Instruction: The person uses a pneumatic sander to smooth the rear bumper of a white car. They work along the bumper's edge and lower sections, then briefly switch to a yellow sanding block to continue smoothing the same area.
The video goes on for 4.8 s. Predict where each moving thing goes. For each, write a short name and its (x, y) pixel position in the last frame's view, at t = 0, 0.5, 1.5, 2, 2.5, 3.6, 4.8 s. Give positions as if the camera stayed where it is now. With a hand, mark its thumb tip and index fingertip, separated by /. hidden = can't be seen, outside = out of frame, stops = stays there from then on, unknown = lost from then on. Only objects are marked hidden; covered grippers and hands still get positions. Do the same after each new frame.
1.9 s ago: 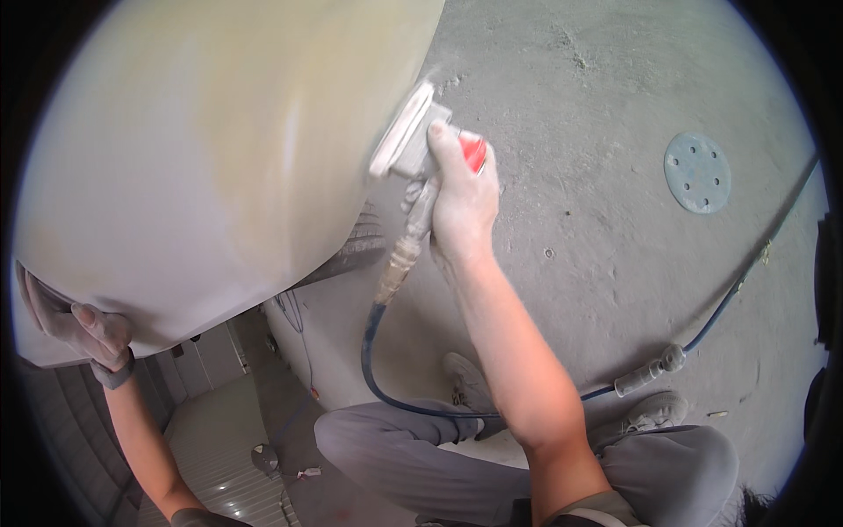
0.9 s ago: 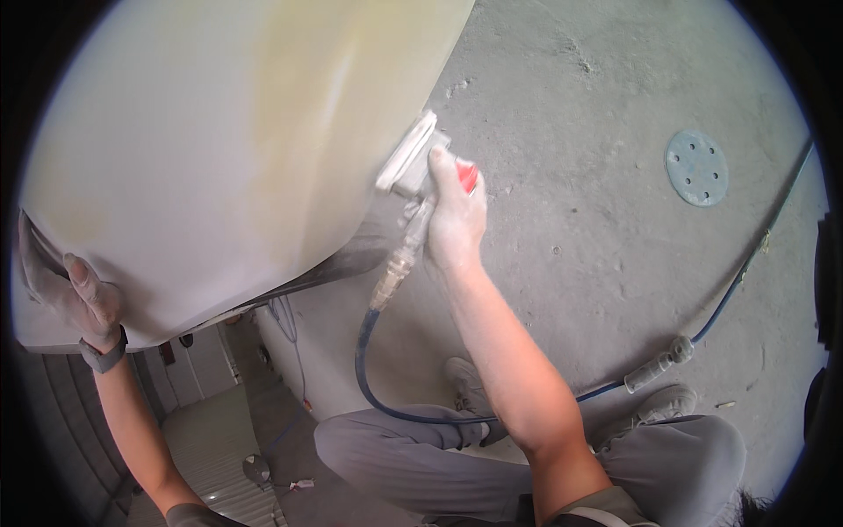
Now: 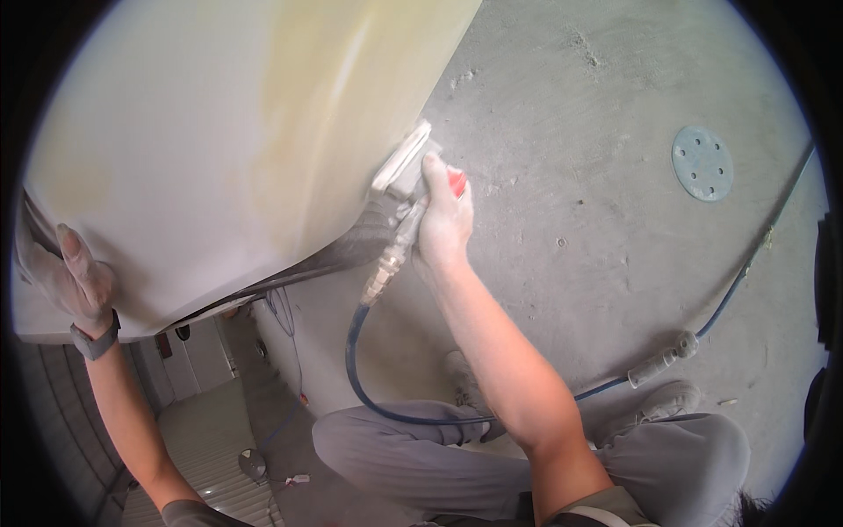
red and grey pneumatic sander with air hose: (418, 171) (404, 189) (381, 223) (459, 98) (372, 234) (410, 188) (394, 211)
right hand: (433, 156)/(430, 169) (419, 170)/(413, 183) (394, 204)/(389, 214) (484, 81)/(477, 98) (383, 221)/(378, 232) (406, 165)/(434, 163) (370, 230)/(421, 202)

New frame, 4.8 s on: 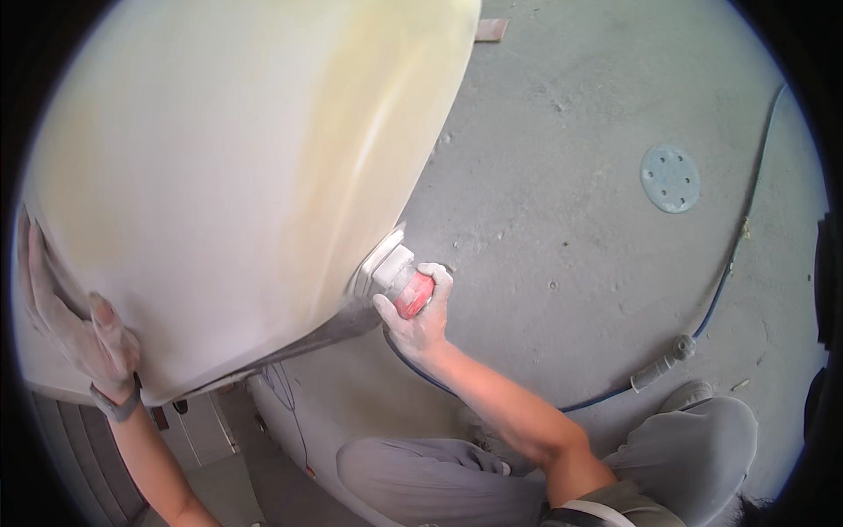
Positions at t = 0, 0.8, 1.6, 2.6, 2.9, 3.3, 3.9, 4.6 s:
red and grey pneumatic sander with air hose: (396, 277) (476, 105) (479, 104) (510, 69) (509, 60) (518, 53) (504, 4) outside
left hand: (90, 295)/(42, 238) (103, 322)/(39, 266) (102, 329)/(39, 282) (106, 331)/(41, 285) (105, 333)/(42, 287) (111, 334)/(44, 287) (115, 328)/(50, 278) (124, 333)/(51, 287)
right hand: (375, 296)/(421, 265) (463, 119)/(490, 100) (470, 101)/(476, 104) (487, 84)/(511, 42) (490, 78)/(513, 38) (497, 68)/(520, 26) (489, 9)/outside outside

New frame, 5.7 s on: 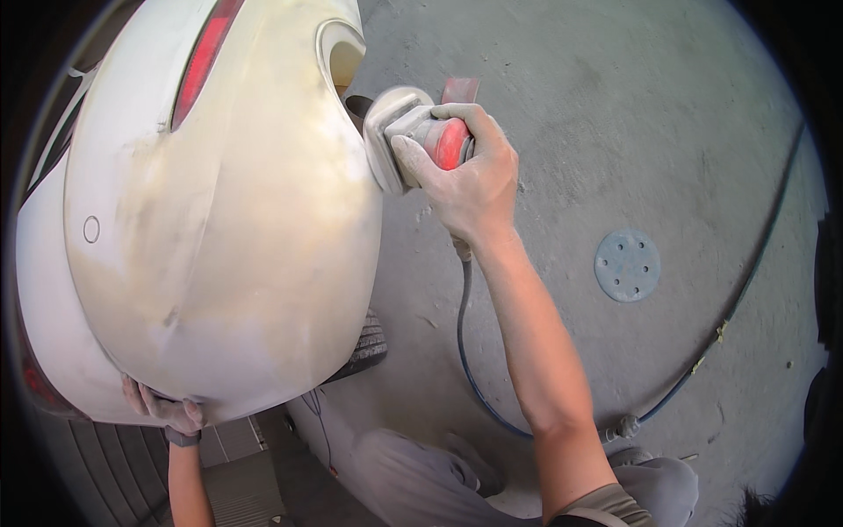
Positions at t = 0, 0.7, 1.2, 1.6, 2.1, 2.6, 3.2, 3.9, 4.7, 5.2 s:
red and grey pneumatic sander with air hose: (418, 140) (391, 245) (387, 246) (399, 234) (328, 288) (327, 226) (225, 324) (240, 361) (329, 175) (267, 275)
left hand: (185, 399)/(137, 383) (184, 398)/(135, 383) (180, 399)/(130, 382) (180, 400)/(131, 382) (193, 397)/(142, 384) (210, 388)/(163, 367) (211, 394)/(178, 362) (213, 393)/(171, 372) (209, 398)/(163, 380) (213, 402)/(165, 385)
right hand: (393, 153)/(432, 125) (366, 276)/(398, 229) (365, 273)/(398, 228) (387, 256)/(415, 221) (319, 308)/(326, 257) (309, 274)/(314, 201) (248, 327)/(190, 303) (264, 392)/(222, 371) (316, 217)/(339, 128) (276, 308)/(258, 231)

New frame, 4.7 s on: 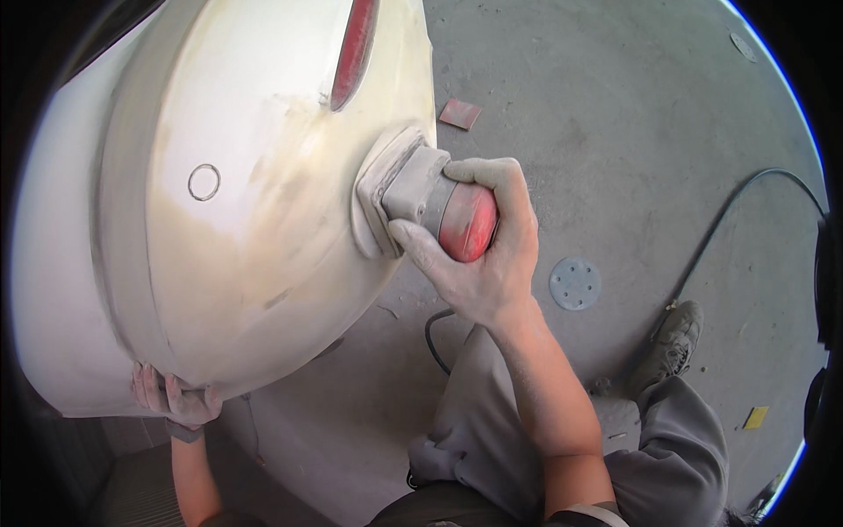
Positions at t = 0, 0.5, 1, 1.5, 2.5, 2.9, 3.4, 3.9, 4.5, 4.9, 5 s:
red and grey pneumatic sander with air hose: (428, 202) (370, 274) (364, 270) (377, 279) (414, 287) (595, 182) (350, 230) (248, 248) (156, 312) (128, 291) (148, 357)
left hand: (206, 386)/(163, 369) (209, 390)/(164, 375) (204, 388)/(165, 379) (204, 386)/(162, 375) (210, 387)/(169, 371) (213, 377)/(175, 359) (213, 373)/(187, 353) (217, 374)/(195, 344) (220, 365)/(184, 342) (212, 372)/(162, 355) (202, 376)/(154, 362)
right hand: (401, 228)/(452, 172) (357, 300)/(389, 239) (358, 296)/(385, 239) (358, 302)/(405, 243) (401, 311)/(440, 253) (611, 235)/(612, 156) (347, 276)/(362, 180) (255, 273)/(228, 187) (198, 324)/(115, 309) (179, 310)/(80, 275) (186, 356)/(109, 363)

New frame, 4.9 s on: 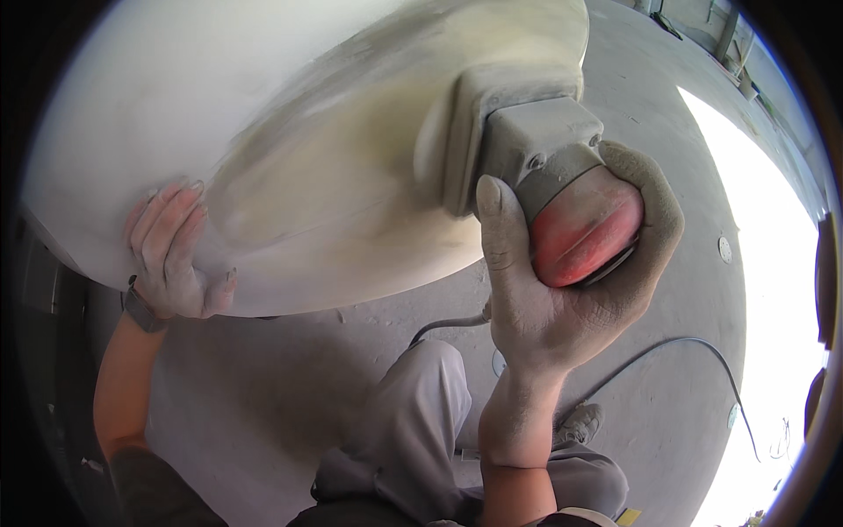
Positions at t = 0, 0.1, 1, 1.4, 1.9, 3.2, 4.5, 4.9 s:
red and grey pneumatic sander with air hose: (547, 174) (431, 205) (422, 231) (526, 227) (430, 291) (578, 253) (501, 268) (386, 297)
left hand: (217, 267)/(192, 206) (202, 263)/(172, 206) (163, 252)/(133, 203) (168, 253)/(141, 203) (171, 250)/(145, 200) (313, 283)/(353, 234) (220, 281)/(272, 241) (202, 272)/(216, 230)
right hand: (461, 198)/(579, 139) (406, 234)/(464, 173) (403, 274)/(457, 226) (477, 235)/(575, 206) (396, 329)/(446, 289) (551, 251)/(594, 242) (477, 285)/(530, 269) (379, 320)/(403, 294)

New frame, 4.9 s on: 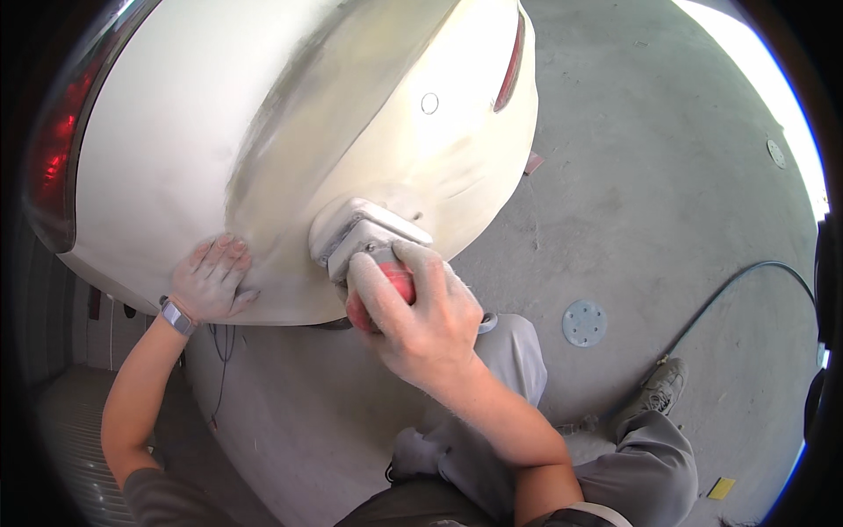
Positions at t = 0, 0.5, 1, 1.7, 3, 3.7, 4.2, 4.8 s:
red and grey pneumatic sander with air hose: (370, 258) (452, 228) (471, 208) (507, 133) (530, 148) (435, 236) (421, 249) (449, 231)
left hand: (250, 286)/(248, 246) (250, 292)/(239, 251) (248, 300)/(223, 260) (246, 313)/(217, 278) (241, 308)/(210, 273) stops
right hand: (379, 284)/(373, 248) (433, 261)/(456, 217) (464, 238)/(488, 185) (507, 172)/(529, 130) (512, 184)/(535, 139) (444, 285)/(453, 240) (425, 294)/(422, 251) (444, 279)/(459, 226)

